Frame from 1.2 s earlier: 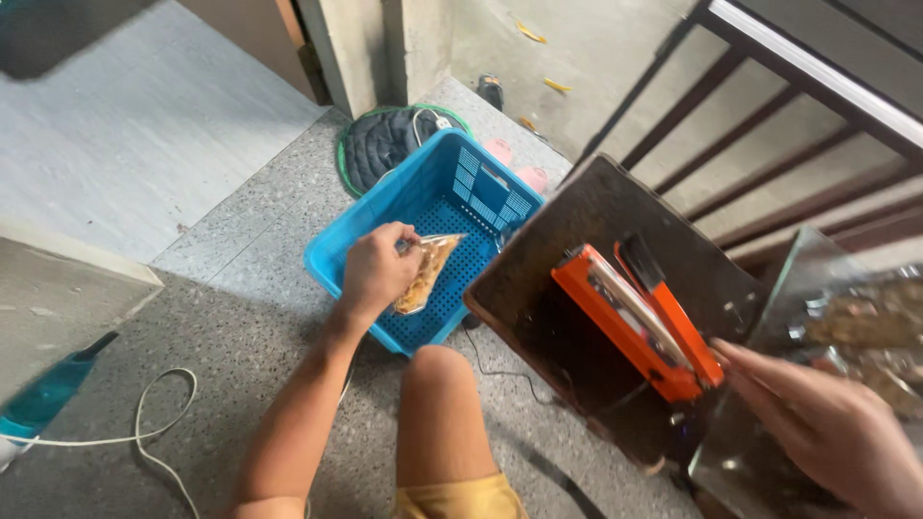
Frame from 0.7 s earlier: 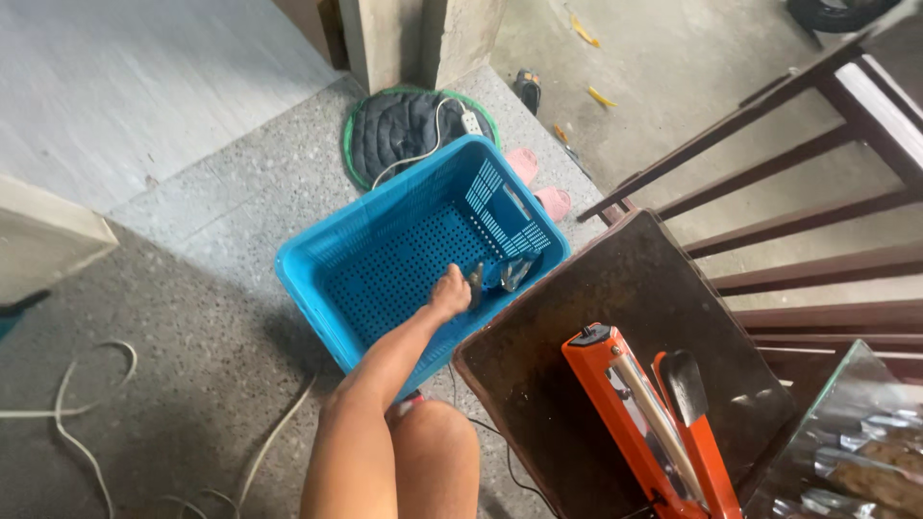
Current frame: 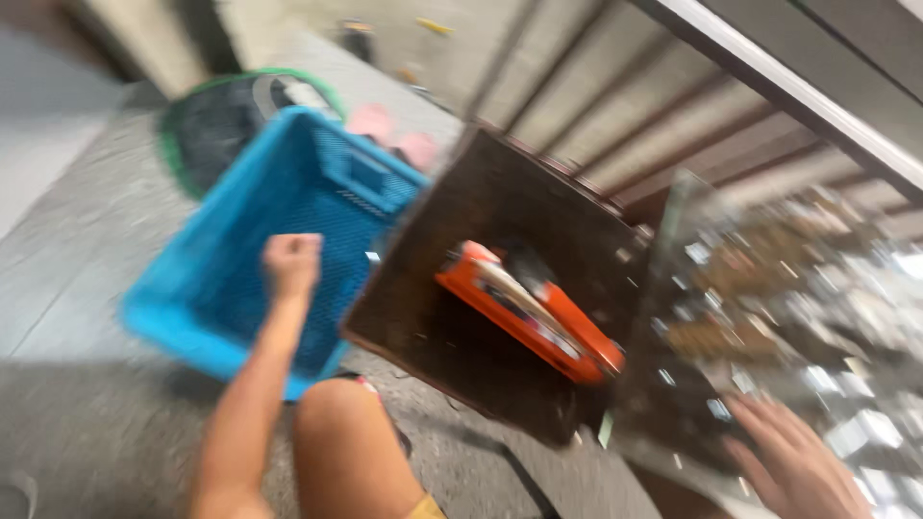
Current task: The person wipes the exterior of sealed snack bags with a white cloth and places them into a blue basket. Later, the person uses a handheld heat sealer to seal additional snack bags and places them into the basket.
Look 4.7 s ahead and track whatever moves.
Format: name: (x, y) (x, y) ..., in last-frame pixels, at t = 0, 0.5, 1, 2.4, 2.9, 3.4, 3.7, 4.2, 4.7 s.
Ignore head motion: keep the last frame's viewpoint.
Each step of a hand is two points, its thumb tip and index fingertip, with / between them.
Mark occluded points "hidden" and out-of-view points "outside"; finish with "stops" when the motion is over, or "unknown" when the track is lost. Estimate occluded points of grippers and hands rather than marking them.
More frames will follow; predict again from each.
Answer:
clear foil snack bag: hidden (725, 363) (631, 477) (524, 360) (529, 362) (530, 360) (522, 363) (545, 458) (538, 476)
orange heat sealer: (531, 313) (531, 313) (531, 313) (562, 322) (569, 323) (562, 319) (554, 319) (566, 350) (540, 347)
left hand: (312, 233)/(309, 240) (488, 404)/(487, 415) outside/(597, 420) (507, 358)/(520, 349) (512, 359)/(524, 349) (512, 359)/(523, 349) (503, 364)/(519, 354) (498, 487)/(534, 432) (490, 511)/(525, 417)
right hand: (720, 430)/(720, 387) (729, 402)/(718, 365) (691, 427)/(666, 399) (545, 301)/(524, 252) (575, 334)/(532, 261) (563, 332)/(529, 258) (551, 307)/(524, 254) (617, 358)/(595, 323) (609, 436)/(590, 397)

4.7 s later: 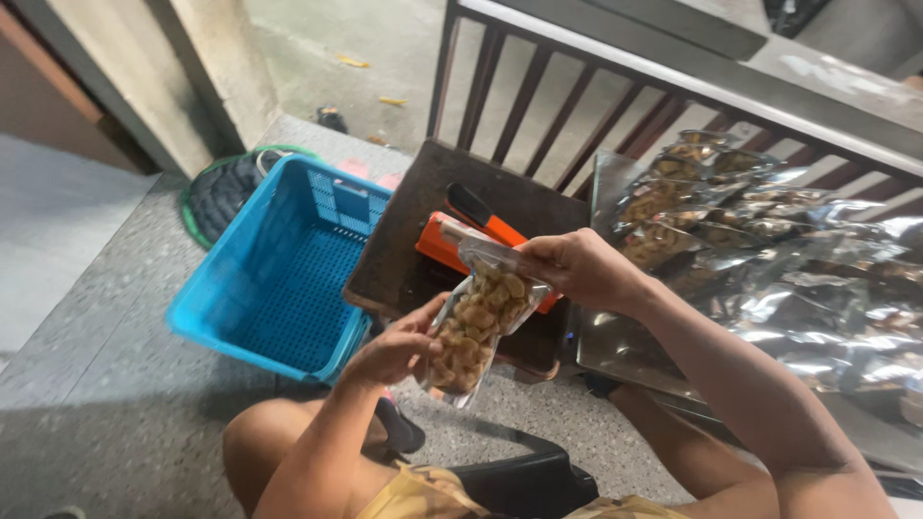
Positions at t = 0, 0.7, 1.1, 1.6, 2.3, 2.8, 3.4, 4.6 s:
clear foil snack bag: (477, 323) (319, 271) (340, 244) hidden hidden hidden hidden hidden
clear foil snack bag: (658, 244) (658, 244) (658, 244) (641, 247) (618, 251) (562, 354) (455, 297) (468, 296)
left hand: (440, 345)/(469, 297) (298, 252)/(285, 232) (333, 252)/(315, 241) (348, 281)/(340, 280) (347, 215)/(370, 225) (535, 371)/(536, 305) (430, 297)/(440, 289) (446, 281)/(456, 283)
right hand: (517, 271)/(505, 255) (321, 243)/(298, 240) (347, 227)/(323, 210) (381, 199)/(356, 178) (647, 237)/(645, 242) (586, 276)/(578, 273) (520, 244)/(488, 208) (473, 250)/(470, 231)

